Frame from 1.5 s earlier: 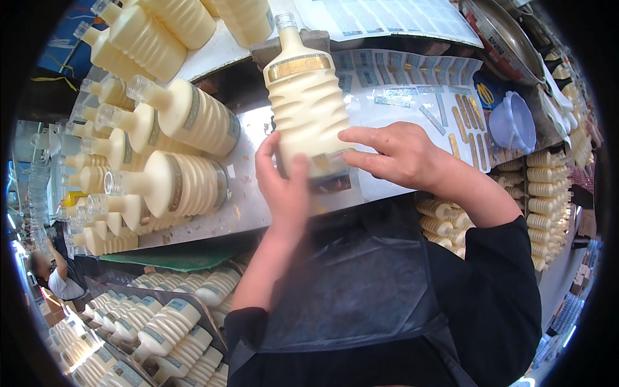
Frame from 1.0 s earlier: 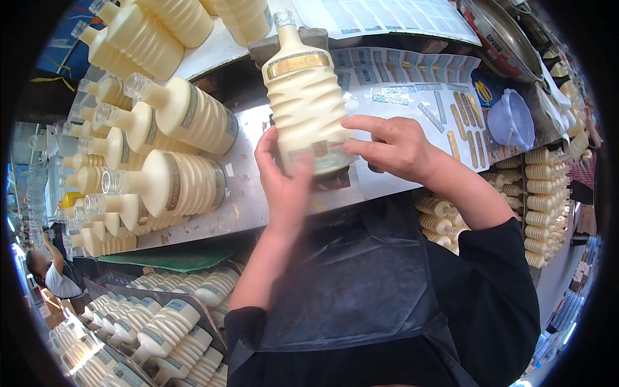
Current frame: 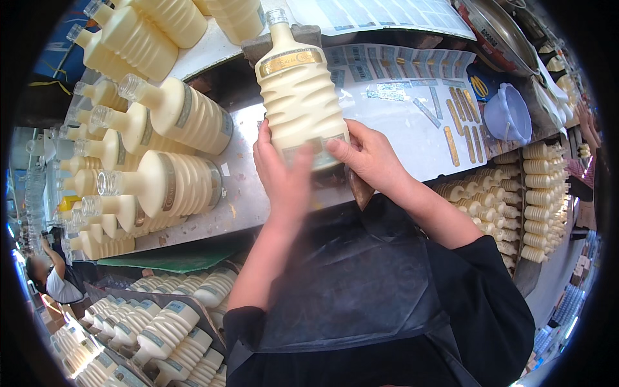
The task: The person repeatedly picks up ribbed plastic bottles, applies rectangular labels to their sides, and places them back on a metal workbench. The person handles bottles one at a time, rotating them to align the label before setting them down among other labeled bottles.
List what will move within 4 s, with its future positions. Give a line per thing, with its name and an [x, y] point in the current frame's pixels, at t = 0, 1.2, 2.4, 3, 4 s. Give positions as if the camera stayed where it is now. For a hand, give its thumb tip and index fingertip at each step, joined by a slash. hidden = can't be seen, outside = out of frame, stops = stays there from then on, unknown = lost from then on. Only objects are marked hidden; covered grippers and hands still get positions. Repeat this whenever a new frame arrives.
brown scraper card: [361, 188] [364, 187] [377, 191] [362, 190] hidden
left hand: [308, 143]/[265, 121] [286, 155]/[269, 128] [306, 170]/[268, 132] [272, 154]/[266, 134] [276, 145]/[268, 130]
right hand: [330, 142]/[329, 132] [339, 133]/[333, 126] [359, 148]/[337, 131] [334, 144]/[327, 128] [341, 143]/[333, 123]

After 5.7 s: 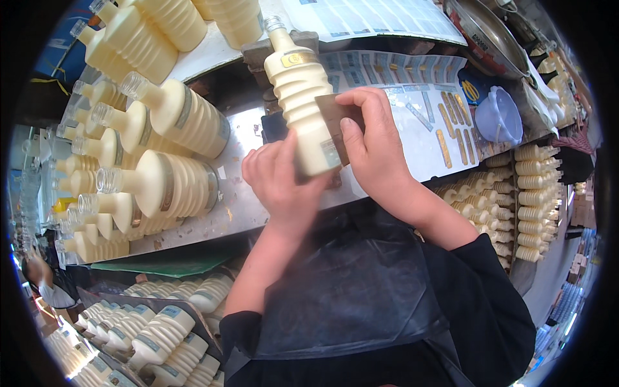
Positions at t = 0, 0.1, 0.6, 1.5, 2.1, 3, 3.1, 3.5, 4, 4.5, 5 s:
ribbed cream bottle with gold label: [304, 104] [302, 103] [303, 102] [291, 109] [295, 108] [297, 112] [303, 112] [296, 146] hidden [67, 158] [77, 183]
brown scraper card: [334, 121] [320, 122] [339, 142] [351, 156] [356, 145] [359, 131] [368, 128] [372, 110] [376, 101] [390, 102] [389, 102]
left hand: [326, 164]/[293, 131] [330, 163]/[296, 129] [326, 164]/[291, 129] [281, 152]/[264, 137] [279, 149]/[264, 138] [280, 62]/[262, 57] [288, 53]/[272, 53] [294, 102]/[267, 88] unknown
right hand: [345, 122]/[339, 101] [336, 128]/[329, 105] [355, 146]/[353, 127] [357, 153]/[358, 139] [355, 151]/[361, 137] [360, 131]/[365, 113] [370, 123]/[373, 108] [375, 99]/[371, 83] [385, 95]/[371, 75] [398, 95]/[386, 78] [395, 95]/[383, 79]

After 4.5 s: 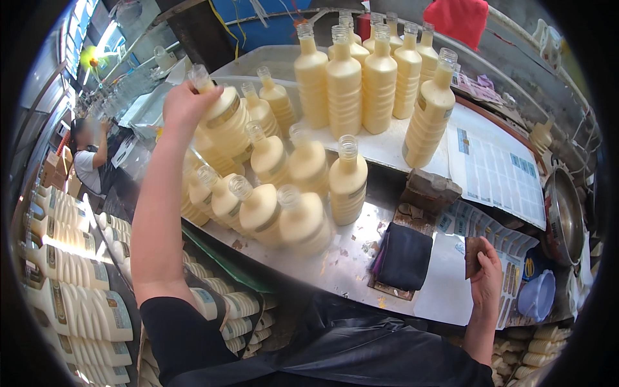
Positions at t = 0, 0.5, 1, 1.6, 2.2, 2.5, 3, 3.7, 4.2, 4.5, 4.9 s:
ribbed cream bottle with gold label: [225, 120] [208, 141] [205, 142] [205, 142] hidden hidden hidden hidden hidden hidden hidden
ribbed cream bottle: hidden hidden [184, 161] [252, 59] [417, 229] stops
brown scraper card: [472, 256] [471, 255] [465, 261] [450, 280] [432, 276] [429, 278] [466, 295] [458, 304] [457, 316] [456, 324] [454, 333]
left hand: [221, 90]/[209, 93] [211, 116]/[202, 111] [189, 119]/[183, 114] outside [420, 218]/[407, 182] [416, 238]/[402, 207] [415, 248]/[403, 210] [415, 243]/[398, 209] [413, 241]/[396, 207] [409, 240]/[399, 206] [415, 238]/[401, 205]
right hand: [480, 254]/[479, 236] [478, 253]/[476, 236] [472, 257]/[471, 242] [454, 254]/[444, 261] [423, 241]/[424, 226] [429, 237]/[424, 228] [477, 261]/[474, 260] [472, 278]/[475, 264] [478, 318]/[483, 307] [473, 324]/[480, 314] [475, 312]/[484, 296]

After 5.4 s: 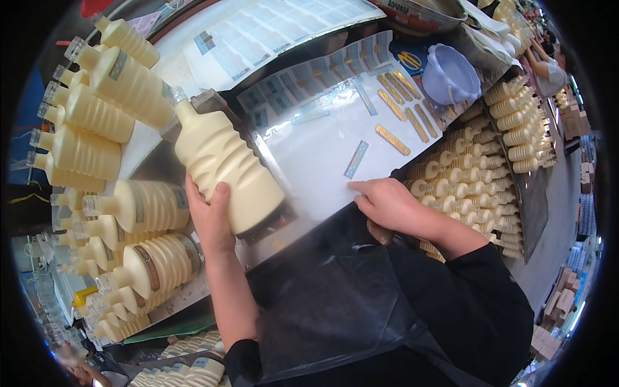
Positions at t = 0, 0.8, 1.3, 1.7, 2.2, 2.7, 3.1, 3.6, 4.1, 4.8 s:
brown scraper card: [379, 231] [342, 209] [298, 183] [263, 153] [268, 157] [269, 156] [271, 158] [273, 153] [275, 154] [294, 146]
blue-grey label strip: [356, 160] [366, 176] [223, 158] [203, 134] [201, 140] [207, 138] [208, 141] [208, 141] [206, 141] [202, 140]
left hand: [223, 179]/[199, 160] [232, 176]/[204, 156] [225, 178]/[190, 161] [195, 143]/[193, 142] [193, 151]/[189, 143] [192, 152]/[188, 143] [188, 155]/[186, 146] [182, 159]/[184, 147] [193, 152]/[189, 143] [211, 164]/[192, 148]
right hand: [363, 194]/[353, 179] [385, 170]/[388, 186] [249, 134]/[249, 141] [227, 112]/[226, 118] [233, 118]/[234, 121] [239, 115]/[239, 115] [228, 120]/[231, 118] [230, 116]/[229, 117] [232, 122]/[234, 117] [252, 119]/[245, 125]

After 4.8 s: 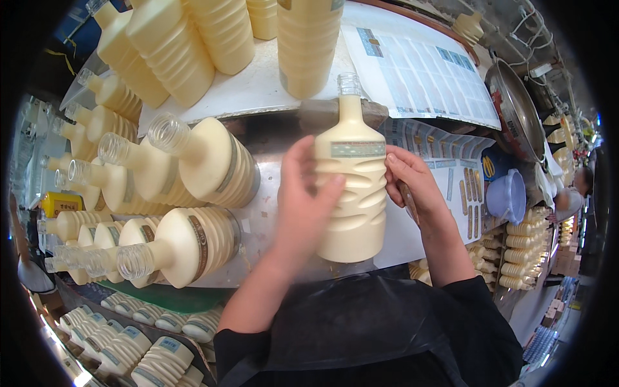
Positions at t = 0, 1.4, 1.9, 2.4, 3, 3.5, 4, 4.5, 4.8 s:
ribbed cream bottle: [350, 186] [346, 187] [344, 187] [345, 188] [345, 187] [348, 187] [346, 187] [349, 205] [347, 208]
brown scraper card: [408, 201] [391, 200] [388, 200] [391, 200] [388, 199] [374, 107] [385, 114] [342, 97] [337, 97]
blue-grey label strip: [357, 150] [340, 151] [338, 151] [342, 151] [341, 151] [340, 149] [345, 149] [349, 149] [351, 148]
left hand: [340, 175]/[314, 139] [306, 145]/[306, 132] [306, 144]/[306, 133] [311, 148]/[308, 132] [307, 141]/[308, 134] [286, 129]/[312, 128] [312, 142]/[308, 136] [313, 141]/[320, 135] [317, 140]/[322, 134]
right hand: [388, 154]/[369, 149] [371, 144]/[364, 135] [366, 145]/[363, 135] [369, 145]/[365, 136] [368, 143]/[364, 136] [381, 103]/[386, 82] [398, 114]/[401, 92] [351, 118]/[355, 85] [345, 121]/[349, 85]

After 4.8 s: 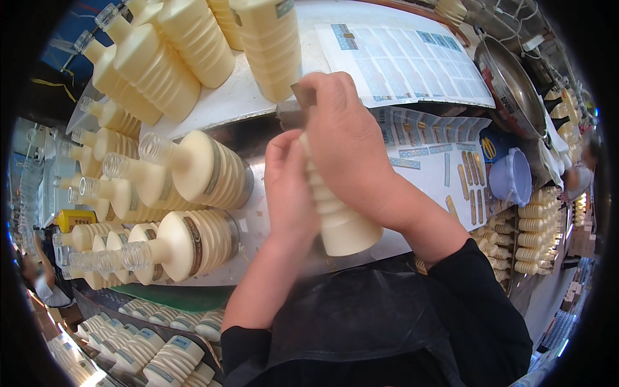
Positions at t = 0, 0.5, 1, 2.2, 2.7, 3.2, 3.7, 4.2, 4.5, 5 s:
ribbed cream bottle: [331, 201] [338, 181] [332, 180] [334, 180] [336, 180] [326, 172] [329, 181] [324, 176] stops
brown scraper card: [304, 97] [358, 105] [357, 105] [356, 105] [364, 132] [333, 155] [347, 136] [357, 162] [382, 136] [504, 122]
blue-grey label strip: [332, 143] [336, 142] [322, 145] [327, 145] [324, 142] [317, 137] [308, 143] [313, 135] [316, 136] [310, 142]
left hand: [295, 139]/[300, 133] [313, 138]/[304, 132] [284, 141]/[300, 132] [293, 136]/[305, 130] [329, 182]/[294, 136] [331, 183]/[286, 146] [332, 187]/[287, 141] [322, 191]/[275, 153] [334, 204]/[285, 162] [328, 214]/[281, 167]
right hand: [314, 118]/[313, 83] [370, 104]/[370, 83] [371, 102]/[371, 80] [365, 107]/[366, 85] [369, 130]/[371, 102] [335, 184]/[330, 171] [357, 138]/[356, 117] [365, 160]/[365, 144] [392, 131]/[390, 116] [513, 93]/[508, 97]

